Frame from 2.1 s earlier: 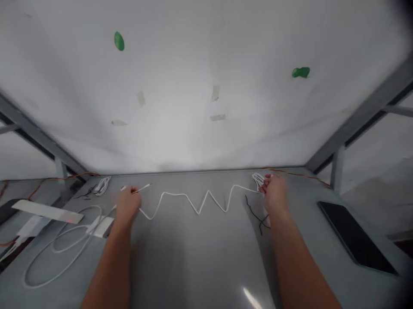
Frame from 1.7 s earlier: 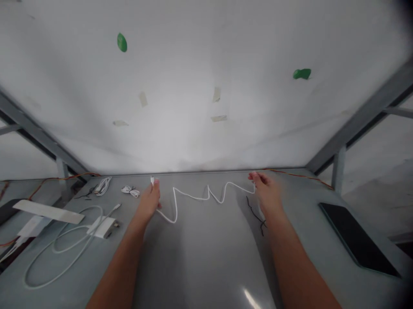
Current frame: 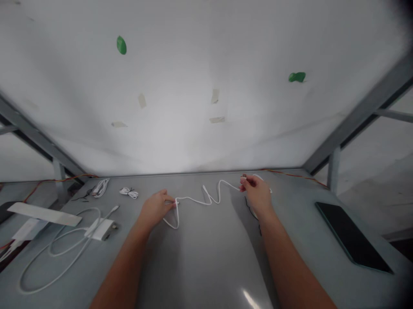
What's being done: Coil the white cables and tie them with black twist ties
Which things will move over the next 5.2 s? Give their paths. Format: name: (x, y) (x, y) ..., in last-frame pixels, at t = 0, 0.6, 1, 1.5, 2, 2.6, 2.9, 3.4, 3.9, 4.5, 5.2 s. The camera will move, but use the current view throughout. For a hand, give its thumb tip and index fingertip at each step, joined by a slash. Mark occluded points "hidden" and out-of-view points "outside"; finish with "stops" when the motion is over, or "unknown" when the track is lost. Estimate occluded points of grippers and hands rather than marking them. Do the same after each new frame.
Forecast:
white cable: (206, 197) (203, 195) (199, 193) (197, 195) (196, 198) (200, 199) (207, 208) (210, 210) (203, 207) (204, 209) (204, 196)
left hand: (174, 201)/(175, 203) (129, 180)/(124, 181) (195, 198)/(197, 197) (196, 198)/(197, 197) (190, 193)/(189, 192) (173, 188)/(175, 189) (200, 194)/(200, 198) (203, 198)/(205, 200) (201, 204)/(204, 208) (202, 201)/(203, 197) (196, 192)/(202, 206)
right hand: (241, 178)/(241, 180) (273, 172)/(274, 176) (210, 197)/(207, 196) (207, 197)/(205, 197) (209, 195)/(208, 194) (219, 202)/(224, 199) (208, 210)/(208, 202) (205, 198)/(210, 206) (202, 199)/(207, 205) (202, 205)/(203, 204) (197, 205)/(206, 207)

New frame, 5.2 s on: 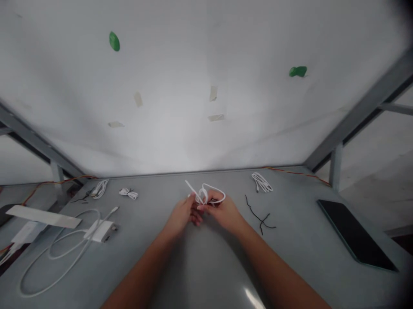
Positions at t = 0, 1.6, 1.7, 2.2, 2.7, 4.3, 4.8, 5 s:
white cable: (204, 196) (201, 202) (203, 201) (205, 205) (205, 204) (193, 194) (198, 194) (208, 200)
black twist tie: (257, 217) (257, 217) (257, 217) (257, 217) (257, 217) (227, 203) (215, 182) (206, 186)
left hand: (195, 192)/(202, 206) (198, 197)/(203, 195) (200, 200)/(205, 195) (203, 203)/(208, 195) (201, 197)/(206, 201) (190, 191)/(193, 195) (200, 202)/(204, 198) (207, 204)/(210, 205)
right hand: (196, 205)/(205, 207) (197, 209)/(195, 203) (198, 210)/(198, 205) (205, 190)/(201, 199) (204, 190)/(205, 198) (229, 205)/(225, 205) (225, 181)/(226, 185) (217, 186)/(220, 189)

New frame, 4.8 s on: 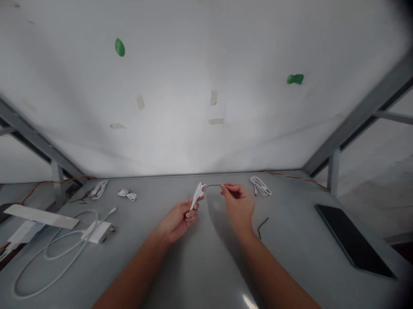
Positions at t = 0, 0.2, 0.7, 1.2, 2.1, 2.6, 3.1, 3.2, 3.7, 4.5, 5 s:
white cable: (197, 196) (206, 202) (193, 195) (197, 196) (206, 197) (204, 203) (198, 208) (198, 204) (197, 195) (193, 197) (193, 197)
black twist tie: (214, 185) (205, 189) (186, 199) hidden hidden (204, 198) (198, 205) (199, 203) (200, 197) (195, 196) (195, 196)
left hand: (199, 204)/(203, 200) (205, 207)/(209, 207) (189, 194)/(188, 204) unknown
right hand: (224, 184)/(225, 188) (216, 189)/(219, 192) (198, 207)/(195, 213) (202, 208)/(190, 210) (206, 191)/(210, 195) (207, 194)/(208, 197) (199, 201)/(201, 207) (202, 198)/(202, 204) (206, 193)/(204, 195) (209, 200)/(201, 188) (210, 196)/(212, 186)

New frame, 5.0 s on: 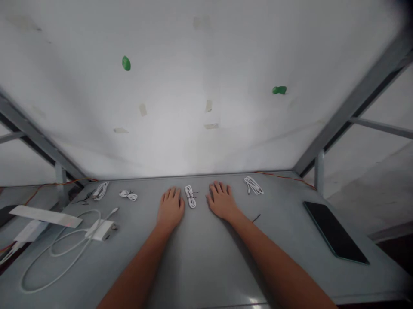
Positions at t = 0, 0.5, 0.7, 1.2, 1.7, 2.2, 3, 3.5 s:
white cable: (190, 197) (190, 197) (190, 197) (190, 197) (190, 197) (190, 197) (190, 197) (162, 188)
right hand: (207, 196)/(209, 186) (207, 195)/(209, 186) (206, 196)/(206, 185) (206, 196)/(206, 185) (206, 196)/(206, 186) (206, 196)/(206, 185) (206, 196)/(206, 186) (242, 190)/(244, 186)

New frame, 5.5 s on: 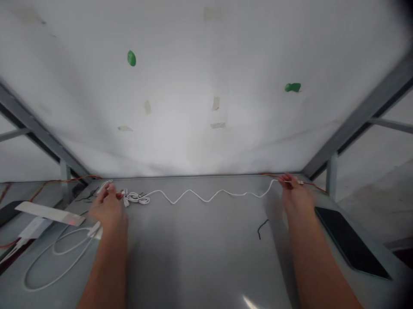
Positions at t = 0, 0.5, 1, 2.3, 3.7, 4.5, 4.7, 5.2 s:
white cable: (206, 198) (205, 185) (205, 187) (204, 208) (205, 204) (206, 201) (205, 199) (208, 198)
black twist tie: (261, 227) (261, 227) (261, 227) (261, 227) (261, 227) (262, 228) (245, 216) (202, 195)
left hand: (117, 185)/(115, 183) (197, 200)/(200, 198) (202, 205)/(204, 203) (203, 199)/(205, 201) (197, 195)/(200, 195) (198, 195)/(199, 208) (200, 196)/(201, 205) (202, 196)/(208, 204)
right hand: (289, 171)/(288, 177) (209, 203)/(209, 202) (207, 203)/(203, 203) (204, 205)/(207, 200) (208, 194)/(206, 198) (266, 212)/(270, 213) (252, 217)/(257, 215) (206, 208)/(206, 209)

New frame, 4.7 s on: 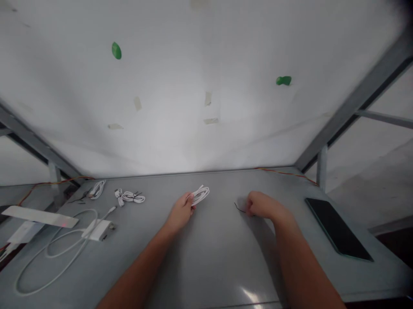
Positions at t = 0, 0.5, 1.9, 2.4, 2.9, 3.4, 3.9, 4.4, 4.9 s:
white cable: (200, 195) (203, 194) (197, 198) (200, 196) (196, 203) (197, 203) (198, 202) (199, 200) (200, 198)
black twist tie: (240, 209) (198, 191) (198, 201) hidden hidden hidden hidden hidden (198, 201)
left hand: (195, 192)/(197, 201) (197, 192)/(204, 200) (197, 199)/(204, 200) (197, 195)/(201, 205) (196, 196)/(199, 200) (195, 202)/(201, 202) (197, 204)/(204, 202) (198, 204)/(203, 203) (198, 197)/(200, 201)
right hand: (247, 211)/(251, 208) (202, 203)/(202, 204) (202, 202)/(193, 202) (202, 201)/(196, 204) (202, 202)/(198, 206) (204, 201)/(198, 205) (204, 199)/(199, 202) (207, 202)/(202, 205) (205, 200)/(201, 205)

